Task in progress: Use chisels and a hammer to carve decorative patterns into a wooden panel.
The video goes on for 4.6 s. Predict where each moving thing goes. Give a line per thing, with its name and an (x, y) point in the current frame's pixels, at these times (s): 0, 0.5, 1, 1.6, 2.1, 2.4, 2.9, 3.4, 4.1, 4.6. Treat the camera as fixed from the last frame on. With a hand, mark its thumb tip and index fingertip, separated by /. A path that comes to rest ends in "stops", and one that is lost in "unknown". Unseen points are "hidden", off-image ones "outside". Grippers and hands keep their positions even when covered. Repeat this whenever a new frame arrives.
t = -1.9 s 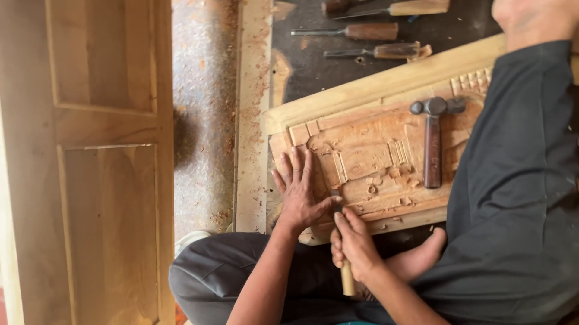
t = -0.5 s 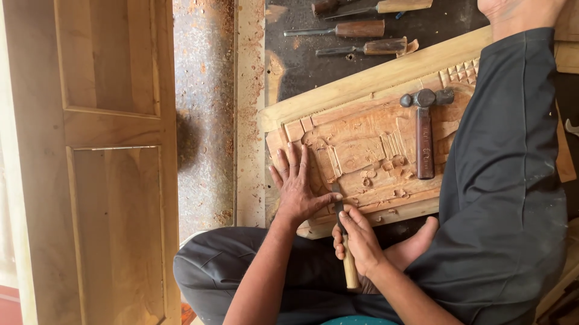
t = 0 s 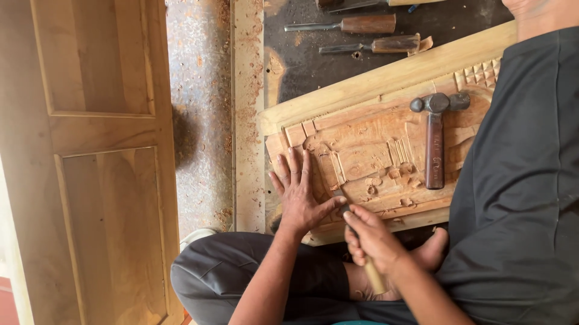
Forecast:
flat chisel with light wooden handle: (358, 240) (366, 235) (372, 234) (374, 235) (383, 240) (370, 246) (354, 243) (361, 239) (362, 237) (386, 238)
left hand: (347, 200)/(304, 149) (345, 200)/(303, 150) (347, 200)/(302, 153) (347, 196)/(304, 150) (339, 191)/(335, 181) (287, 166)/(257, 145) (344, 205)/(295, 156) (344, 198)/(295, 156) (346, 200)/(294, 154) (338, 194)/(291, 156)
right hand: (345, 215)/(342, 218) (346, 206)/(342, 208) (348, 206)/(345, 212) (348, 208)/(346, 210) (383, 221)/(372, 205) (365, 227)/(359, 209) (348, 224)/(344, 200) (350, 220)/(345, 204) (351, 216)/(344, 196) (363, 222)/(355, 186)

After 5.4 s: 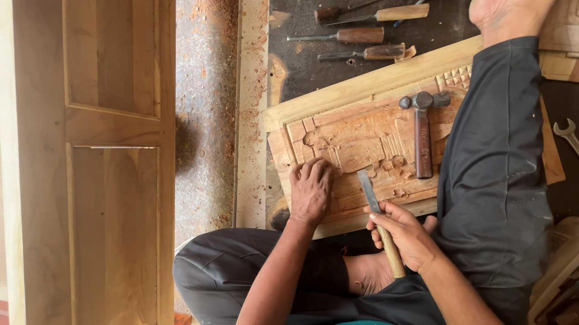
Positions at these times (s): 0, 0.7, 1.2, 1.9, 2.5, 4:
flat chisel with light wooden handle: (381, 224) (379, 216) (375, 213) (367, 208) (355, 212) (382, 227)
left hand: (330, 184)/(331, 164) (343, 200)/(349, 196) (347, 188)/(359, 183) (348, 188)/(358, 183) (386, 227)/(383, 207) (343, 204)/(297, 156)
right hand: (373, 214)/(367, 211) (375, 234)/(381, 196) (378, 231)/(373, 207) (365, 234)/(366, 204) (350, 216)/(356, 182) (385, 223)/(374, 218)

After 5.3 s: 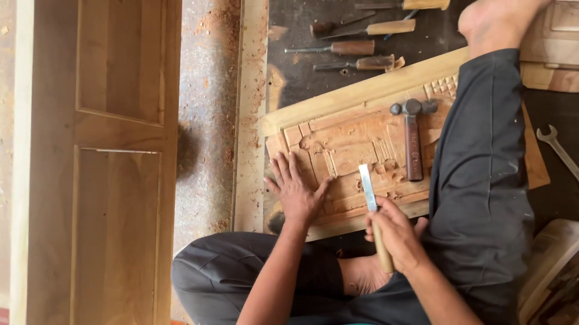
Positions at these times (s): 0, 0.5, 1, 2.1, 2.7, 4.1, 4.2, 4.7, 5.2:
flat chisel with light wooden handle: (375, 218) (356, 207) (359, 210) (364, 219) (373, 213) (348, 235) (347, 230) (348, 232) (352, 229)
left hand: (331, 178)/(288, 153) (338, 195)/(350, 193) (337, 188)/(349, 185) (330, 198)/(342, 200) (343, 204)/(334, 179) (341, 199)/(293, 161) stops
right hand: (373, 210)/(367, 200) (362, 229)/(360, 198) (358, 228)/(356, 202) (372, 238)/(368, 211) (381, 207)/(371, 211) (341, 215)/(336, 212) (340, 212)/(336, 213) (340, 213)/(336, 213) (347, 212)/(340, 211)

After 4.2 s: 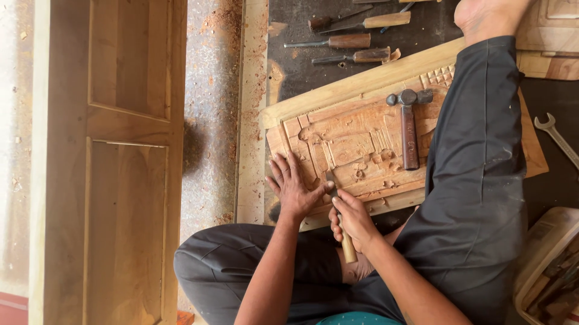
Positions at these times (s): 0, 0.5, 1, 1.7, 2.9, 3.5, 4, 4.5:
flat chisel with light wooden handle: (340, 218) (341, 220) (345, 217) (357, 203) (376, 194) (368, 195) (359, 203) (377, 201)
carved wooden panel: (383, 137) (383, 137) (383, 137) (383, 137) (384, 148) (385, 146) (371, 163) (369, 158)
left hand: (334, 188)/(289, 152) (334, 187)/(287, 152) (331, 186)/(288, 152) (304, 158)/(278, 138) (336, 235)/(340, 211) (336, 233)/(336, 209) (335, 246)/(331, 241) (348, 224)/(354, 201)
right hand: (333, 200)/(330, 201) (334, 201)/(330, 201) (339, 199)/(333, 199) (354, 187)/(346, 185) (371, 195)/(379, 193) (363, 196)/(375, 194) (358, 210)/(369, 205) (379, 206)/(374, 193)

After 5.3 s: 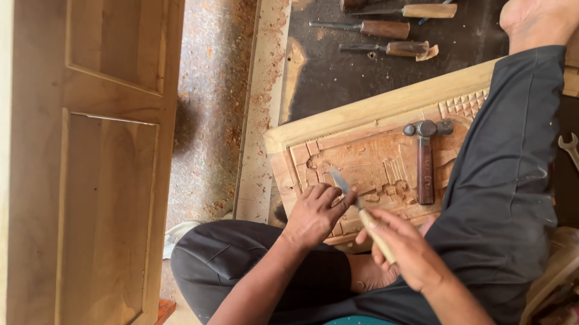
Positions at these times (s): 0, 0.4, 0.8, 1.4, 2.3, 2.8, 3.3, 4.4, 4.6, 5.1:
flat chisel with light wooden handle: (363, 214) (306, 189) (306, 213) (303, 204) (310, 199) (306, 212) (302, 226) hidden hidden (296, 200)
ball-peen hammer: (425, 158) (425, 158) (421, 156) (419, 157) (398, 184) (313, 189) (412, 188) (346, 229) (327, 225) (432, 198)
left hand: (336, 210)/(355, 189) (332, 185)/(331, 172) (326, 182)/(320, 180) (329, 179)/(325, 178) (335, 177)/(329, 179) (332, 175)/(329, 170) (331, 208)/(327, 208) (323, 195)/(322, 194) (341, 207)/(337, 198) (323, 215)/(315, 211)
right hand: (372, 228)/(361, 214) (413, 192)/(417, 170) (415, 179)/(439, 152) (410, 179)/(437, 155) (409, 210)/(416, 186) (366, 179)/(358, 163) (414, 214)/(425, 207) (370, 253)/(381, 246) (372, 218)/(364, 208) (412, 207)/(418, 206)

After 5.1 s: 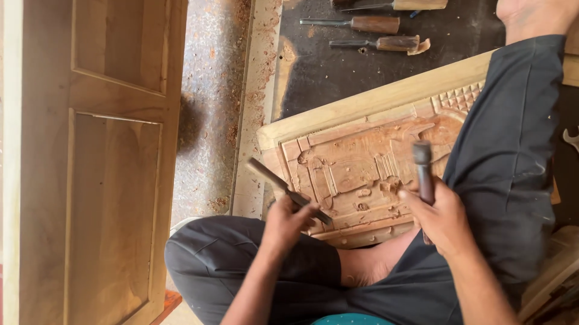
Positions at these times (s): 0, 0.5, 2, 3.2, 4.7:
flat chisel with light wooden handle: (289, 191) (357, 148) (386, 168) (381, 190) (383, 165)
ball-peen hammer: (425, 185) (440, 185) (476, 198) (436, 196) (467, 210)
left hand: (316, 205)/(309, 202) (354, 174)/(360, 164) (355, 184)/(380, 175) (347, 190)/(370, 191) (355, 174)/(378, 167)
right hand: (402, 194)/(408, 193) (416, 186)/(422, 182) (448, 183)/(454, 185) (417, 207)/(430, 200) (437, 211)/(446, 211)

